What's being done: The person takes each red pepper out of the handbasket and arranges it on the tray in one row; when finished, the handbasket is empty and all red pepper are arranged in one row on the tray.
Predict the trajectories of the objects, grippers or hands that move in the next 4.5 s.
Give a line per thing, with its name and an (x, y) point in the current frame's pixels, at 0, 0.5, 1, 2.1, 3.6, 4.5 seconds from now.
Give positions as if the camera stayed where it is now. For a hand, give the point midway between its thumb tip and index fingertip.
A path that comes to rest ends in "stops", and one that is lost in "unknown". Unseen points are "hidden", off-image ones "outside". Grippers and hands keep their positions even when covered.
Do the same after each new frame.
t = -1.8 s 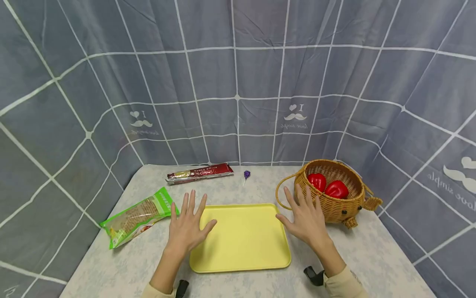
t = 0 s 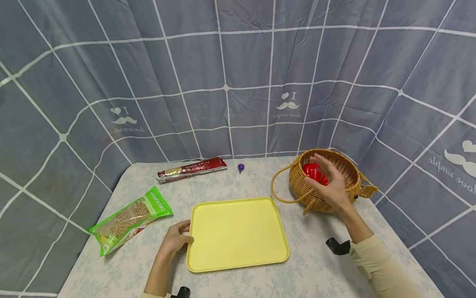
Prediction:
red bell pepper: hidden hidden hidden hidden (318, 161) (269, 168)
right hand: (307, 168) (312, 166) (310, 180) (305, 180) (321, 158) (273, 163)

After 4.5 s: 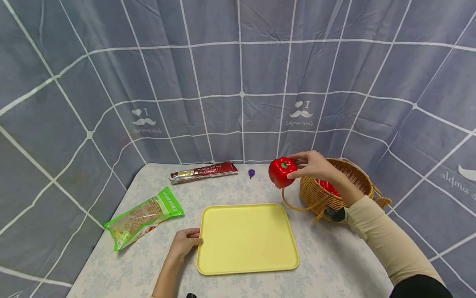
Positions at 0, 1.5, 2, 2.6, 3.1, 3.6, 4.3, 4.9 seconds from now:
red bell pepper: (282, 172) (235, 195) (222, 203) (215, 206) stops
right hand: (286, 168) (236, 192) (222, 200) (214, 203) (216, 203) (221, 192) (262, 173) (306, 164)

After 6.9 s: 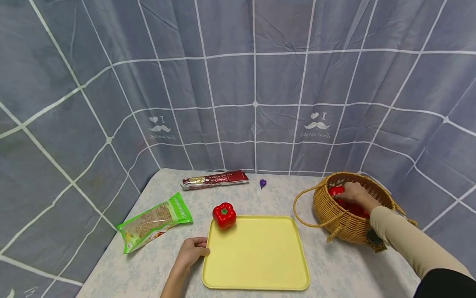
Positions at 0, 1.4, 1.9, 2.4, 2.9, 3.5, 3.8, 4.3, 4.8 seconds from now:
red bell pepper: (338, 195) (342, 191) (345, 190) (354, 182) (344, 175) (308, 179) (289, 186) (268, 198) (258, 207)
right hand: (338, 198) (342, 186) (347, 184) (358, 176) (349, 170) (312, 176) (293, 183) (271, 196) (260, 205)

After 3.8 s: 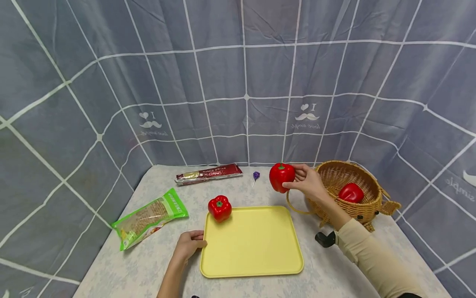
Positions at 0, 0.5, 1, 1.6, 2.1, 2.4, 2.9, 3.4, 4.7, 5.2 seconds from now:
red bell pepper: (282, 177) (262, 190) (253, 199) (245, 205) (243, 207) stops
right hand: (285, 174) (265, 188) (255, 196) (246, 205) (246, 207) (243, 208) (246, 209) (258, 201) unknown

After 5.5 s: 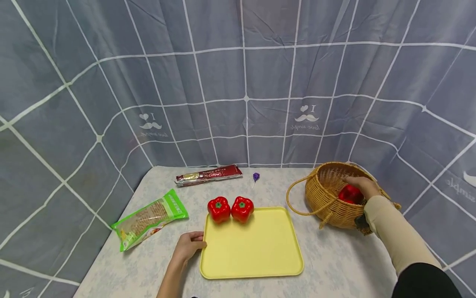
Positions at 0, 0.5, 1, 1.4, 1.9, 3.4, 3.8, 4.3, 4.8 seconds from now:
red bell pepper: (350, 195) (349, 195) (346, 192) (344, 191) (339, 184) (324, 168) (306, 172) (285, 184) (272, 195)

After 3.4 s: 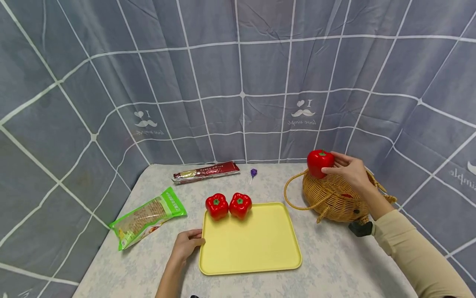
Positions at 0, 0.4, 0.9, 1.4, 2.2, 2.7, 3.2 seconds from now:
red bell pepper: (321, 164) (303, 168) (282, 180) (269, 191) (261, 204) stops
right hand: (326, 159) (307, 165) (286, 180) (273, 191) (264, 202) stops

